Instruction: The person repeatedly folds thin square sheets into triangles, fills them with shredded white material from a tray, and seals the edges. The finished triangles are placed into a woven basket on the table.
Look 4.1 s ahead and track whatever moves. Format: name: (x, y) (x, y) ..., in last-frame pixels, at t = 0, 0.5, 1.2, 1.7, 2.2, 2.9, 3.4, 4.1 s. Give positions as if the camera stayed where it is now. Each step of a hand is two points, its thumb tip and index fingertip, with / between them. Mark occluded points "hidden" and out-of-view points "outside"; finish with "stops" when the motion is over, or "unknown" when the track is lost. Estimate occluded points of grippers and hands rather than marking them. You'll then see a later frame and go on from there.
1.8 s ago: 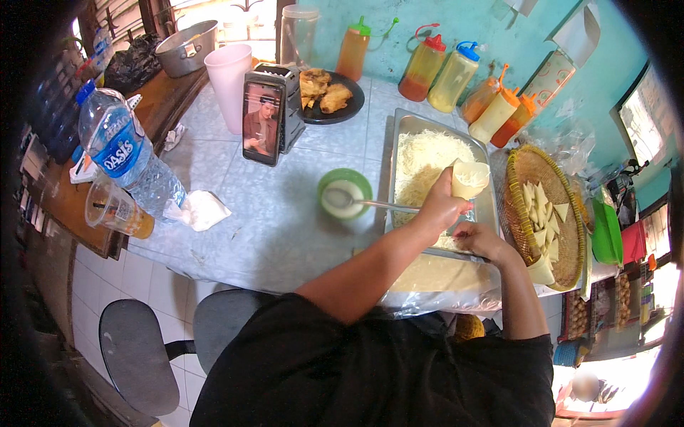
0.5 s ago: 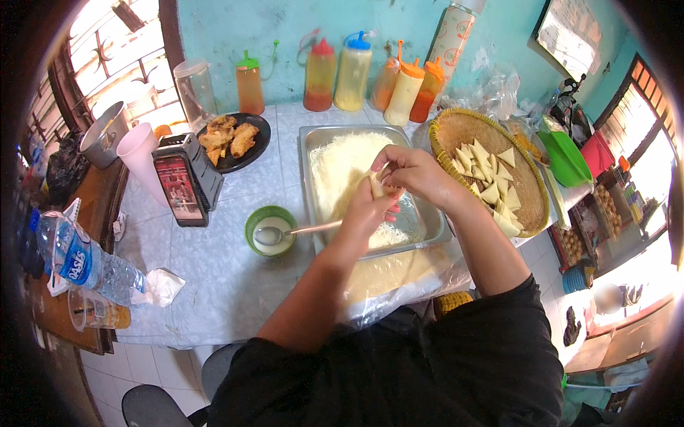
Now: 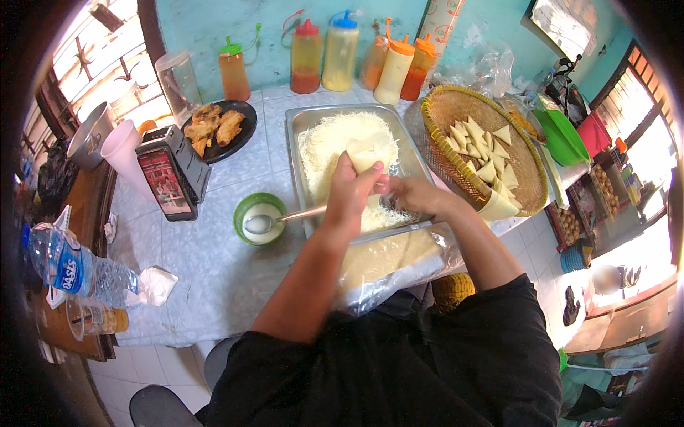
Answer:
thin pastry wrapper: (369, 154) (374, 158) (380, 166) (382, 153) (378, 152) (381, 166) (386, 169) (379, 166)
left hand: (380, 163)/(373, 151) (380, 180)/(371, 144) (390, 182)/(386, 162) (384, 159)/(383, 150) (388, 173)/(374, 147) (391, 184)/(385, 165) (393, 165)/(399, 164) (387, 164)/(393, 157)
right hand: (397, 199)/(390, 192) (415, 176)/(414, 168) (398, 153)/(392, 148) (401, 222)/(397, 213) (424, 176)/(416, 164) (388, 153)/(381, 146) (399, 147)/(385, 139) (385, 151)/(373, 139)

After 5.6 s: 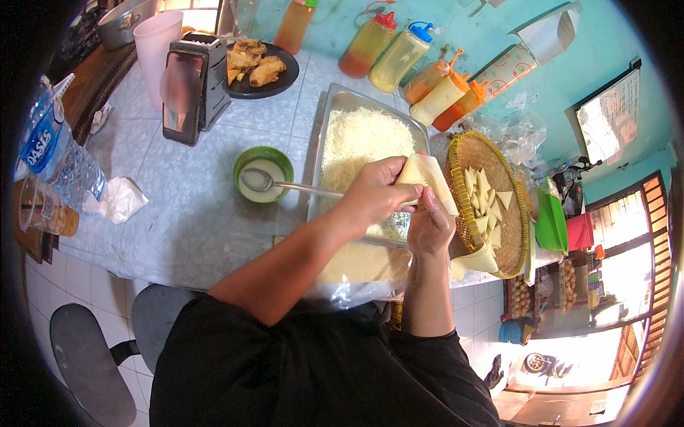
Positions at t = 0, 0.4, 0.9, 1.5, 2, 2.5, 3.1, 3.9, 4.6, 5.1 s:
thin pastry wrapper: (425, 179) (427, 182) (431, 196) (429, 199) (439, 210) (417, 200) (398, 201) (394, 185) (398, 191) (435, 203)
left hand: (422, 186)/(428, 174) (418, 179)/(425, 173) (405, 167)/(417, 169) (396, 159)/(414, 173) (410, 155)/(421, 180) (411, 181)/(416, 196) (401, 173)/(404, 183) (384, 171)/(388, 174) (393, 159)/(405, 168) (423, 210)/(436, 193)
right hand: (424, 192)/(418, 167) (424, 189)/(423, 164) (416, 198)/(421, 169) (403, 203)/(407, 174) (410, 216)/(419, 183) (418, 204)/(402, 202) (391, 216)/(387, 201) (394, 207)/(401, 190) (399, 217)/(409, 192) (434, 222)/(446, 203)

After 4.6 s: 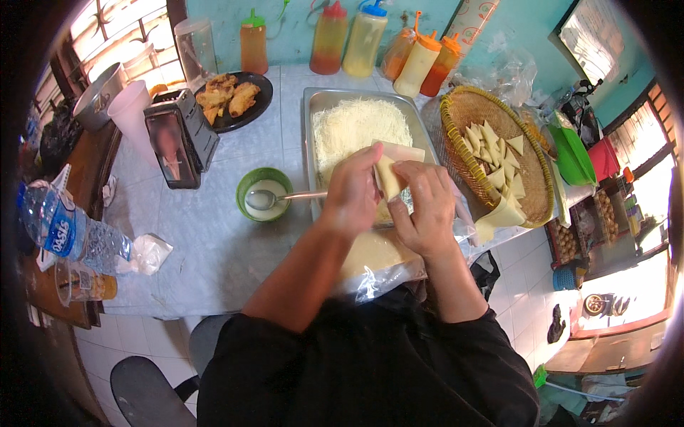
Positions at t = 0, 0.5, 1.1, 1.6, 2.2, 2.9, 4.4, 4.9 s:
thin pastry wrapper: (391, 171) (430, 172) (423, 172) (422, 178) (483, 262) (450, 317) (292, 184) (253, 182)
left hand: (377, 141)/(393, 145) (419, 183)/(428, 161) (422, 187)/(428, 169) (424, 189)/(424, 158) (468, 279)/(470, 242) (452, 328)/(459, 294) (274, 192)/(279, 180) (241, 175)/(248, 173)
right hand: (400, 196)/(401, 168) (435, 191)/(442, 168) (412, 197)/(442, 159) (416, 222)/(462, 181) (504, 275)/(486, 238) (447, 325)/(459, 295) (333, 219)/(336, 202) (324, 206)/(305, 187)

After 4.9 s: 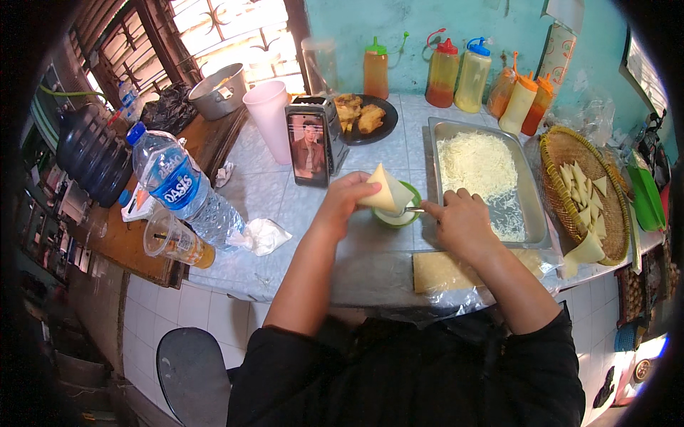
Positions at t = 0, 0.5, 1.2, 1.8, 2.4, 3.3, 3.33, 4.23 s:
thin pastry wrapper: (385, 192) (380, 185) (370, 184) (377, 191) (376, 192) (371, 189) (371, 188) (531, 291)
metal spoon: (415, 209) (423, 199) (433, 201) (420, 196) (443, 198) (425, 207) (427, 210) (434, 206)
left hand: (376, 183)/(379, 183) (370, 177)/(376, 178) (365, 176)/(370, 171) (375, 182)/(381, 175) (374, 184)/(383, 174) (367, 183)/(370, 171) (368, 182)/(371, 170) (535, 299)/(537, 269)
right hand: (443, 223)/(428, 205) (447, 210)/(435, 195) (464, 217)/(452, 200) (447, 218)/(436, 200) (473, 221)/(464, 203) (449, 222)/(442, 210) (448, 220)/(441, 208) (524, 316)/(551, 276)

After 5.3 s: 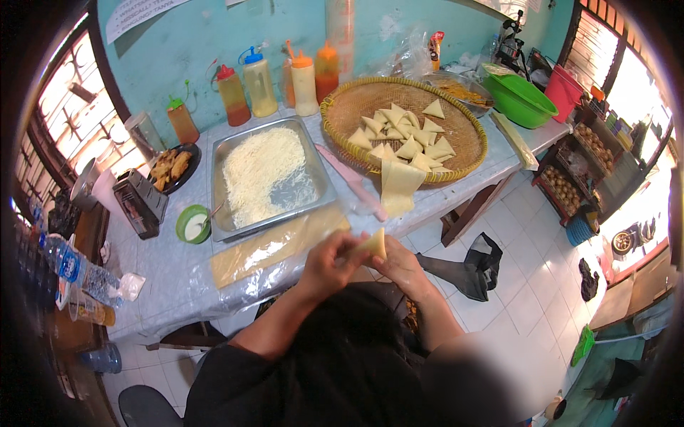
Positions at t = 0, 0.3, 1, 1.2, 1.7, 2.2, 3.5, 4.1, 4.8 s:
thin pastry wrapper: (373, 244) (407, 207) (461, 162) stops
thin pastry wrapper: (400, 185) (400, 185) (402, 190) (401, 188) (402, 189) (396, 231) (392, 273) (373, 252) (344, 264)
left hand: (363, 255)/(358, 245) (367, 251)/(363, 235) (342, 228)/(345, 213) (347, 239)/(351, 224) (346, 268)/(352, 255) (377, 195)/(415, 213) (370, 278)/(381, 248) (333, 275)/(373, 229) (296, 253)/(335, 222)
right hand: (371, 260)/(367, 235) (416, 209)/(419, 180) (425, 198)/(420, 196) (423, 202)/(425, 191) (408, 200)/(407, 190) (408, 260)/(395, 243) (404, 273)/(395, 255) (390, 260)/(380, 221) (360, 263)/(355, 246)

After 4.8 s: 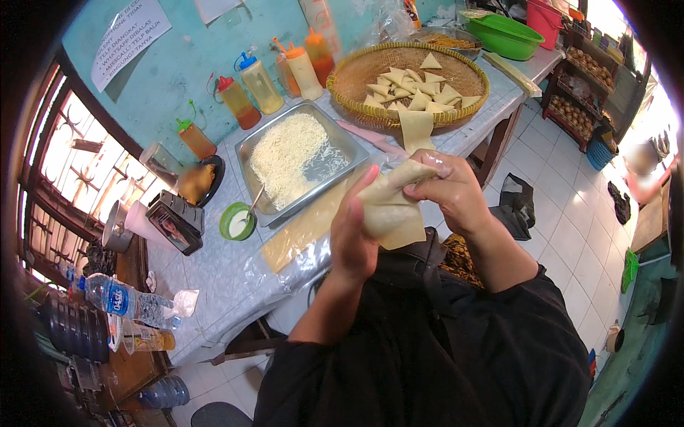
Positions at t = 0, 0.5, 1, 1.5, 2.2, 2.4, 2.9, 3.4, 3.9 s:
thin pastry wrapper: (394, 203) (382, 216) (381, 215) (392, 212) (249, 120) (264, 122) (281, 127) (308, 131) (301, 134)
left hand: (349, 199)/(375, 169) (347, 191)/(388, 178) (347, 195)/(373, 174) (370, 224)/(390, 205) (262, 134)/(254, 111) (277, 135)/(265, 113) (297, 138)/(280, 119) (315, 148)/(291, 129) (309, 151)/(288, 133)
right hand: (409, 194)/(401, 180) (403, 242)/(395, 234) (415, 217)/(410, 179) (397, 189)/(359, 164) (314, 165)/(306, 162) (328, 191)/(309, 186) (342, 176)/(333, 172) (349, 179)/(348, 175) (344, 149)/(335, 153)

